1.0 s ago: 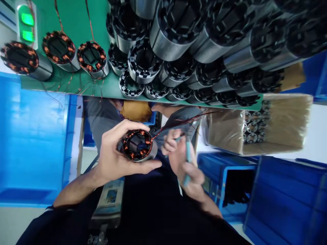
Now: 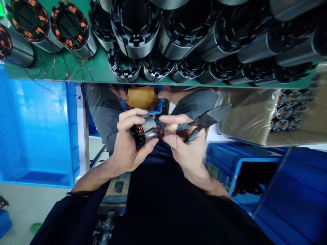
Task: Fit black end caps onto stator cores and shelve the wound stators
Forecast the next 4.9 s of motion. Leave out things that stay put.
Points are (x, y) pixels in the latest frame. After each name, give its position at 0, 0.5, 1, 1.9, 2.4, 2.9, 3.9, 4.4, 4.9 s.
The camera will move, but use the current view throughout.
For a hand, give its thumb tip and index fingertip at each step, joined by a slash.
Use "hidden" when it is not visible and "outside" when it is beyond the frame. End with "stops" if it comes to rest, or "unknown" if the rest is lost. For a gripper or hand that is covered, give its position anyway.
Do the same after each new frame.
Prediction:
copper-wound stator with wire leads: (147, 130) (145, 130) (139, 126) (125, 119) (133, 127) (136, 119) (138, 122) (140, 123) hidden
teal-handled wire cutters: (198, 124) (193, 127) (182, 129) (158, 141) (159, 142) (151, 120) (143, 106) (156, 119) (161, 134)
left hand: (158, 142)/(145, 124) (158, 134)/(154, 116) (153, 136)/(144, 123) (130, 130)/(125, 121) (140, 138)/(131, 132) (138, 120)/(134, 117) unknown
right hand: (157, 133)/(159, 117) (154, 127)/(151, 126) (147, 127)/(149, 130) (158, 147)/(147, 137) (158, 146)/(143, 138) (146, 120)/(149, 130) (141, 105)/(143, 111) (145, 132)/(142, 127) (155, 137)/(142, 122)

